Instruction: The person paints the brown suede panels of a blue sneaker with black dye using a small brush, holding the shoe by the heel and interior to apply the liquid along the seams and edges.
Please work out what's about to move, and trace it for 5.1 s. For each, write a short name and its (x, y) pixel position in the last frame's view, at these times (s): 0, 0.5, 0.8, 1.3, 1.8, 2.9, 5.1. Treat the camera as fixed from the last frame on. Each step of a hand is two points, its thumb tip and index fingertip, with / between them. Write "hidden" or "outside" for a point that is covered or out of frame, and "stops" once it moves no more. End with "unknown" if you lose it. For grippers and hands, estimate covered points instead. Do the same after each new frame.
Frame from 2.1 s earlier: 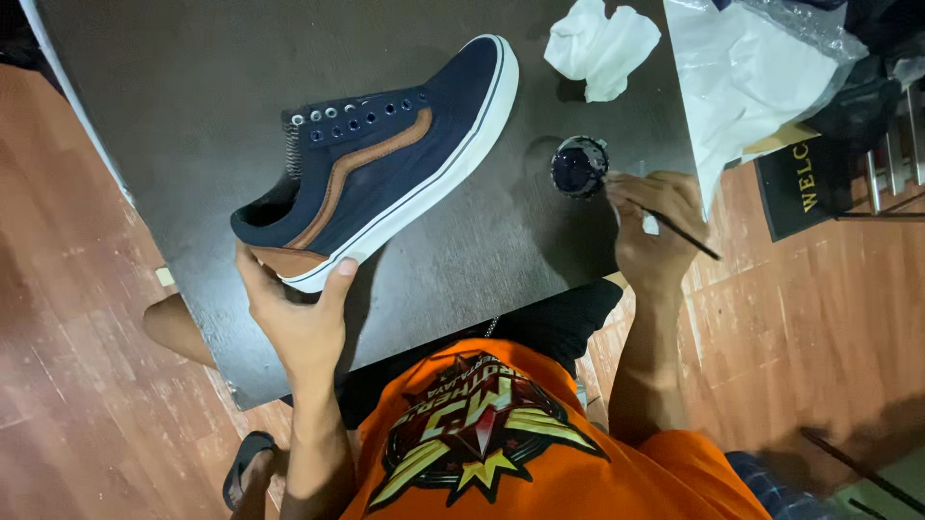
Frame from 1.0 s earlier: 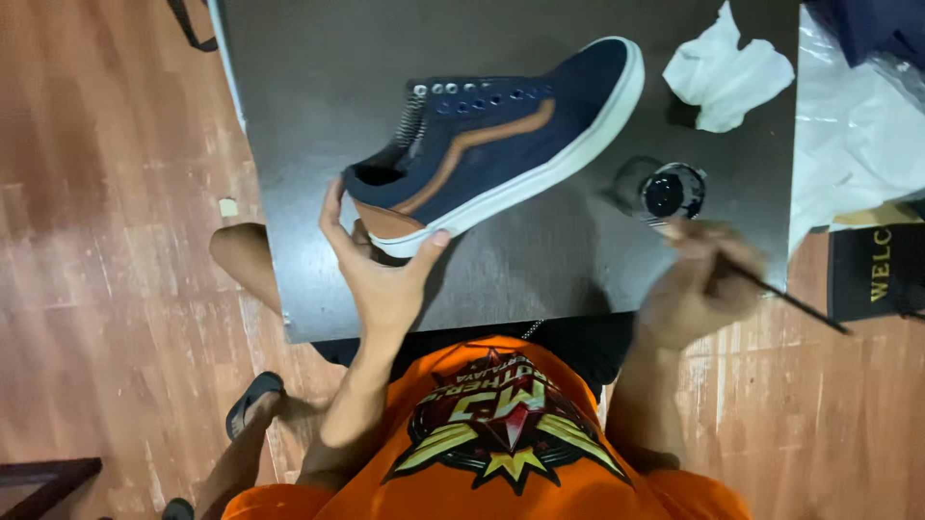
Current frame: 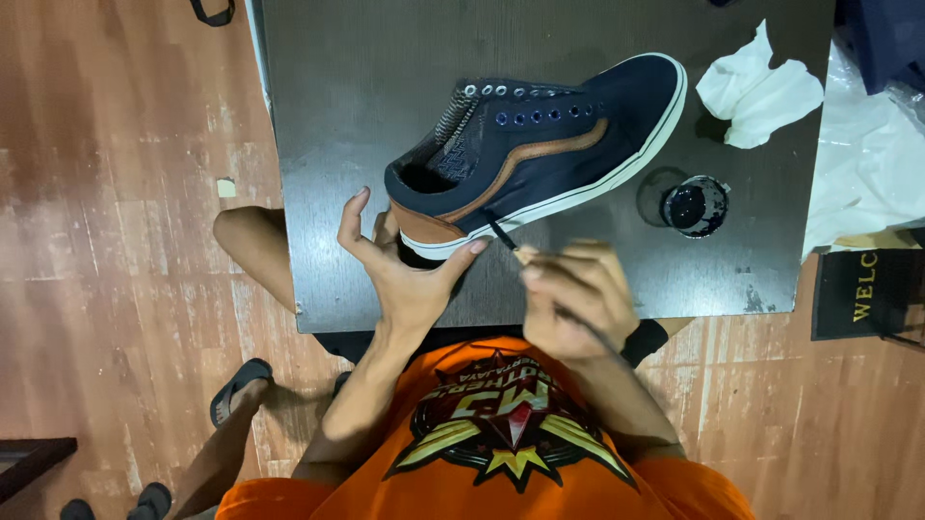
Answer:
thin black paintbrush: (561, 300) (581, 322) (677, 280) (633, 286) (606, 288) (813, 324) hidden
left hand: (481, 244)/(360, 188) (484, 251)/(365, 192) (489, 256)/(372, 199) (489, 257)/(375, 200) (490, 254)/(376, 196) (488, 251)/(362, 198) (487, 243)/(366, 198)
right hand: (530, 264)/(526, 274) (536, 269)/(528, 270) (635, 231)/(634, 228) (583, 247)/(580, 249) (559, 256)/(554, 264) (796, 268)/(769, 287) outside

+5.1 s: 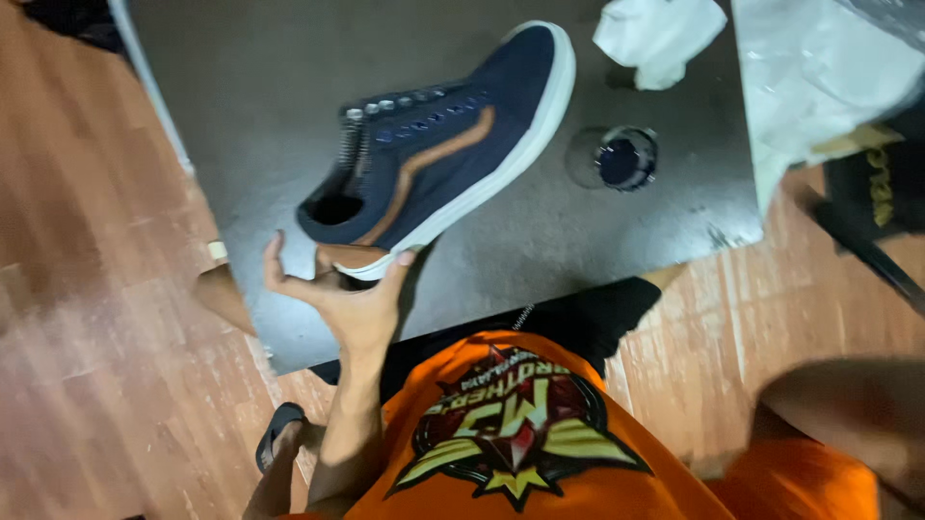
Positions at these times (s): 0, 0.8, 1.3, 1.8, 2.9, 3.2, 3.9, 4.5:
thin black paintbrush: hidden (717, 207) (743, 208) (563, 214) (504, 226) (499, 227) (489, 236) (486, 236)
right hand: (828, 144)/(848, 147) (663, 179)/(667, 183) (698, 188)/(704, 186) (514, 205)/(556, 201) (452, 227)/(479, 217) (447, 228)/(472, 218) (436, 235)/(459, 229) (432, 237)/(455, 230)

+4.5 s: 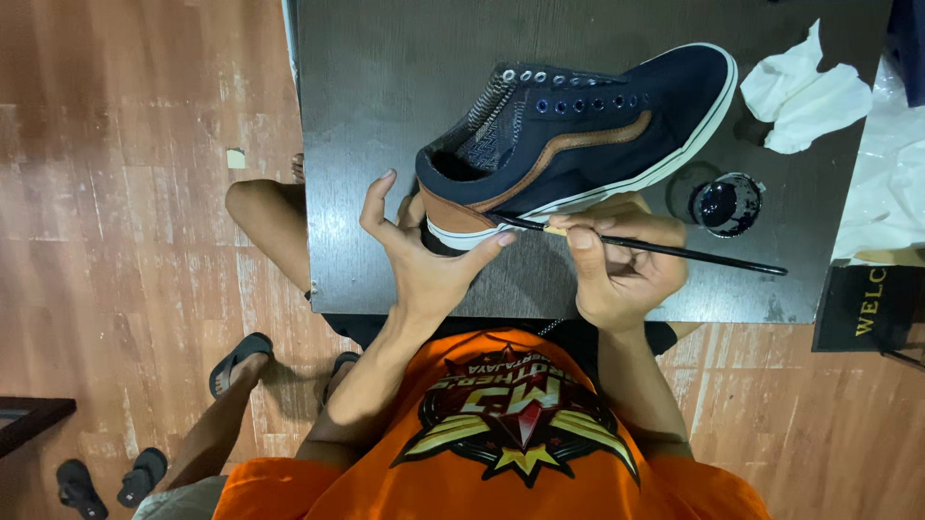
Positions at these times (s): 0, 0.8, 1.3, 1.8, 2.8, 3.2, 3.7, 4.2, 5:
thin black paintbrush: (636, 243) (663, 254) (653, 276) (574, 319) (603, 270) (589, 307) (634, 264) (629, 267) (626, 270)
right hand: (574, 225)/(601, 227) (599, 228)/(619, 236) (595, 229)/(608, 250) (529, 276)/(540, 292) (560, 269)/(581, 263) (544, 266)/(541, 288) (573, 232)/(583, 250) (568, 235)/(580, 251) (564, 241)/(581, 258)

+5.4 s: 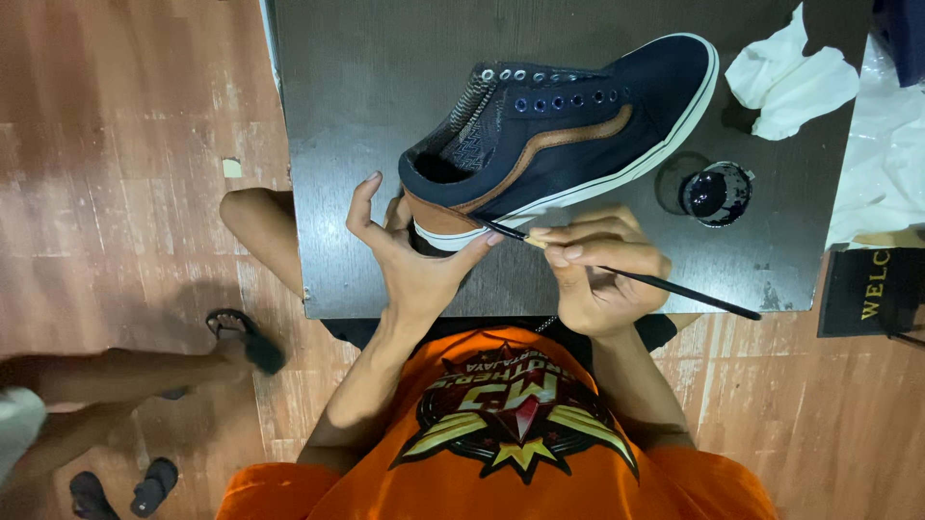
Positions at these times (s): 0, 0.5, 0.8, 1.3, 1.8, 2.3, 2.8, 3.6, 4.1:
thin black paintbrush: (613, 267) (612, 266) (621, 262) (648, 264) (892, 271) (798, 280) (843, 281) (655, 231) (666, 240)
left hand: (501, 238)/(380, 173) (501, 239)/(379, 174) (498, 238)/(380, 174) (503, 240)/(380, 173) (495, 224)/(389, 177) (510, 224)/(387, 177) (521, 238)/(385, 199) (508, 239)/(380, 193) (506, 241)/(384, 193)
right hand: (548, 240)/(563, 256) (546, 238)/(563, 251) (559, 236)/(574, 252) (582, 233)/(596, 248) (860, 243)/(869, 249) (779, 233)/(759, 238) (817, 247)/(824, 258) (600, 221)/(620, 217) (605, 223)/(623, 224)

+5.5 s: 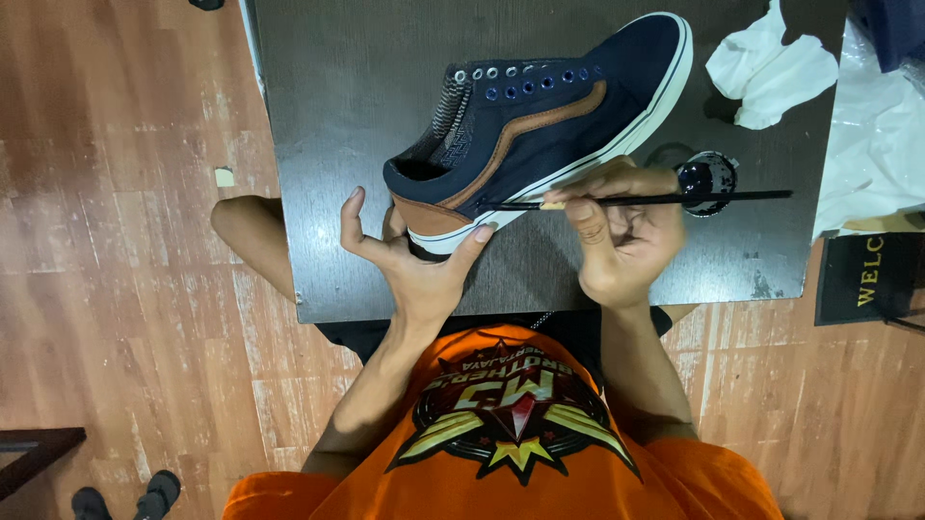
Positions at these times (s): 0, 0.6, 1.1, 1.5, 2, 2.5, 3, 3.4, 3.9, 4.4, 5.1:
navy sneaker with brown stripe: (538, 129) (538, 128) (539, 128) (541, 131) (543, 134) (550, 144) (557, 150) (560, 148) (558, 146) (556, 145) (551, 143)
thin black paintbrush: (634, 201) (660, 195) (679, 200) (569, 303) (621, 253) (695, 263) (665, 263) (704, 263) (684, 278) (615, 315) (594, 313)
left hand: (489, 232)/(364, 194) (490, 234)/(363, 194) (491, 234)/(365, 193) (492, 232)/(366, 189) (495, 237)/(364, 192) (499, 247)/(373, 201) (499, 254)/(376, 209) (509, 251)/(387, 207) (501, 251)/(377, 207) stops
right hand: (579, 200)/(599, 190) (595, 190)/(624, 183) (643, 195)/(664, 191) (521, 256)/(521, 269) (605, 211)/(608, 231) (620, 225)/(626, 232) (559, 266)/(567, 280) (649, 212)/(674, 228) (633, 243)/(641, 254) (567, 272)/(568, 280) (548, 271)/(547, 284)

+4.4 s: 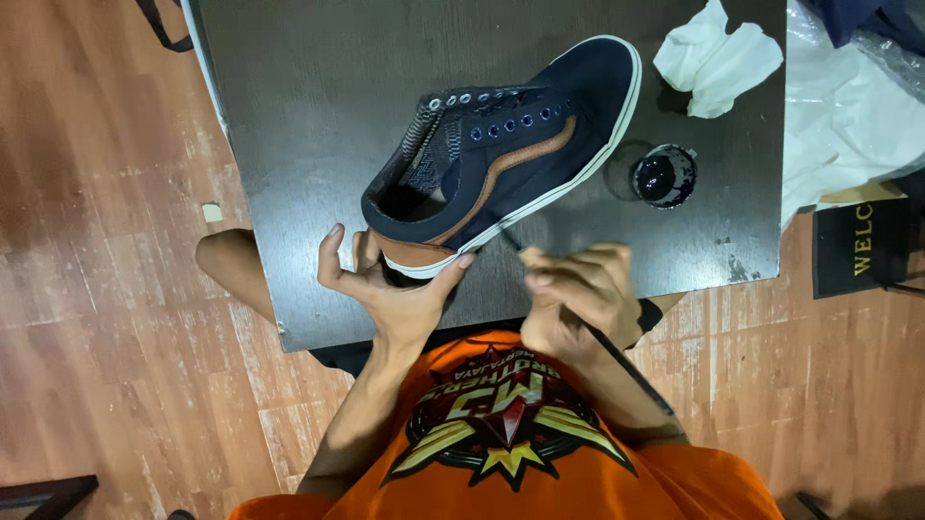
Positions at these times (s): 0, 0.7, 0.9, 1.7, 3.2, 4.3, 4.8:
thin black paintbrush: (581, 315) (563, 315) (573, 318) (596, 257) (597, 249) (612, 239) (654, 284)
right hand: (531, 277)/(534, 285) (514, 278)/(514, 290) (513, 278)/(519, 299) (538, 248)/(550, 252) (535, 241)/(548, 246) (560, 221)/(566, 229) (628, 243)/(628, 251)

